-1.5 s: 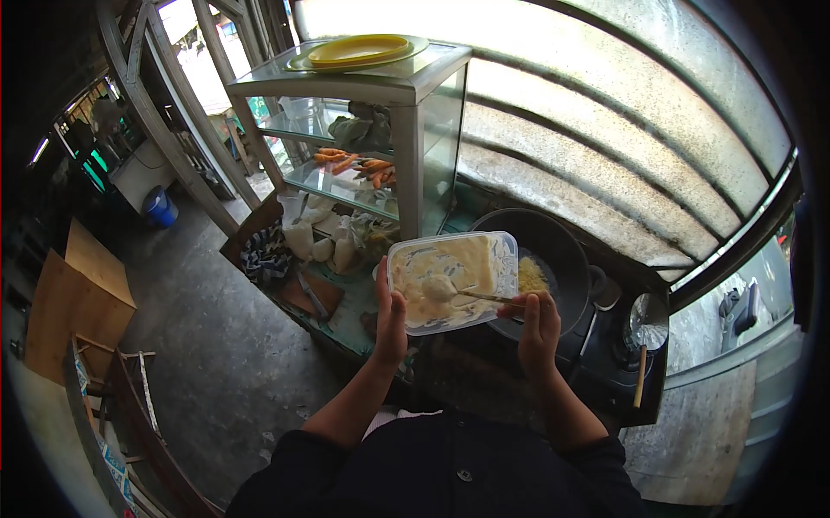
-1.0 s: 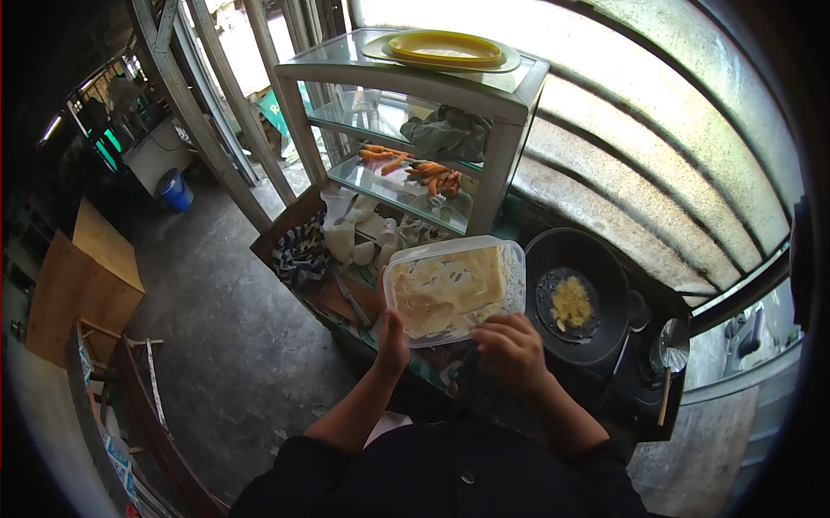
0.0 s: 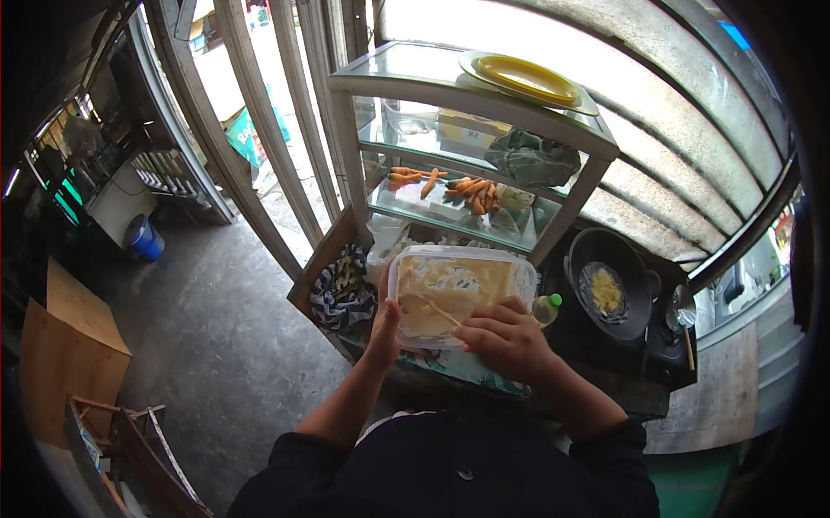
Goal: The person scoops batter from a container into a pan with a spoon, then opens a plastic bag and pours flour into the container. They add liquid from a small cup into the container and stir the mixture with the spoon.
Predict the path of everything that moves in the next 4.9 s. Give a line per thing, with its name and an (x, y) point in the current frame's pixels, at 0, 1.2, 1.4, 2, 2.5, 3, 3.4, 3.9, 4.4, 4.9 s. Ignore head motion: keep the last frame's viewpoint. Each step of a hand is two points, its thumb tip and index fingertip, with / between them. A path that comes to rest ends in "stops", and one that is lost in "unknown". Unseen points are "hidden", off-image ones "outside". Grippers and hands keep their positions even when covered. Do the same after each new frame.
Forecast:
clear plastic batter container: (460, 297) (435, 316) (437, 322) (441, 319) (491, 306) (523, 296) (486, 341) (470, 316) (441, 306) (441, 306)
metal spoon: (438, 310) (417, 336) (416, 357) (449, 312) (487, 304) (520, 318) (519, 345) (484, 330) (470, 322) (487, 320)
right hand: (470, 345)/(467, 336) (449, 335)/(450, 335) (455, 364)/(453, 362) (474, 337)/(477, 334) (488, 342)/(482, 339) (509, 334)/(511, 333) (518, 344)/(512, 351) (497, 349)/(492, 348) (485, 349)/(485, 345) (487, 381)/(511, 378)

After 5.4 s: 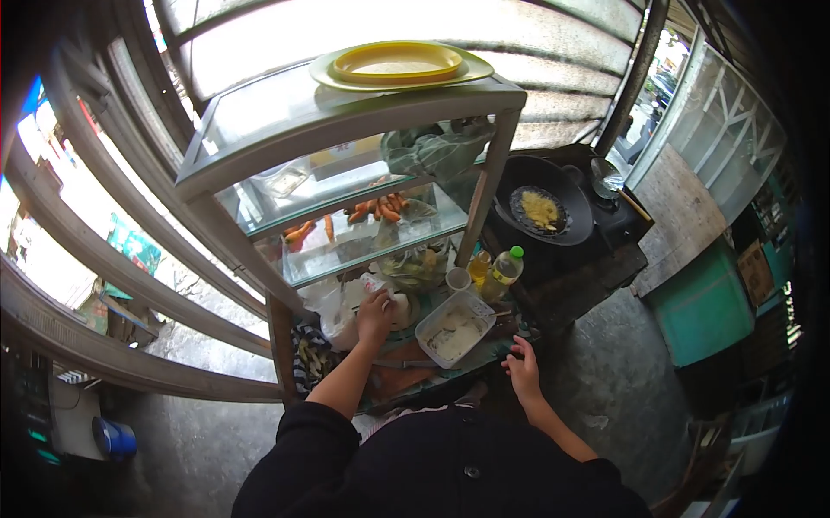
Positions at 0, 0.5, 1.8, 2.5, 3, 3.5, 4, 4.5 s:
small plastic bag of flour: (394, 310) (386, 333) (414, 337) (432, 340) (415, 349) (401, 365) (431, 370) (440, 367)
left hand: (392, 302)/(388, 300) (376, 312)/(369, 310) (407, 325)/(403, 319) (425, 326)/(422, 313) (413, 323)/(406, 310) (397, 342)/(392, 337) (435, 350)/(434, 336) (440, 344)/(438, 328)
right hand: (508, 356)/(513, 338) (404, 310)/(397, 303) (419, 324)/(416, 314) (436, 332)/(434, 317) (418, 331)/(420, 318) (403, 350)/(401, 336) (443, 355)/(446, 337) (450, 352)/(451, 337)

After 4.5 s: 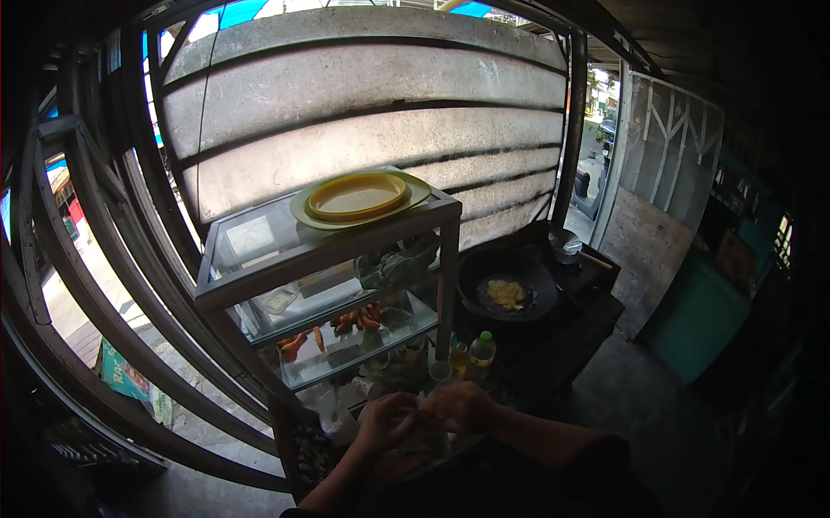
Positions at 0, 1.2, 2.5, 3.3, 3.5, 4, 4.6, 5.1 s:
small plastic bag of flour: (423, 436) (398, 432) (386, 461) (385, 456) (385, 455) (380, 463) (385, 461) (389, 458)
left hand: (418, 416)/(415, 404) (395, 413)/(395, 403) (383, 448)/(378, 448) (381, 443)/(378, 444) (378, 441)/(379, 446) (373, 445)/(380, 452) (383, 448)/(379, 445) (390, 448)/(384, 443)
right hand: (426, 420)/(424, 407) (402, 415)/(402, 400) (384, 453)/(384, 446) (382, 448)/(383, 442) (381, 444)/(382, 438) (378, 451)/(380, 445) (382, 452)/(384, 443) (391, 452)/(388, 444)

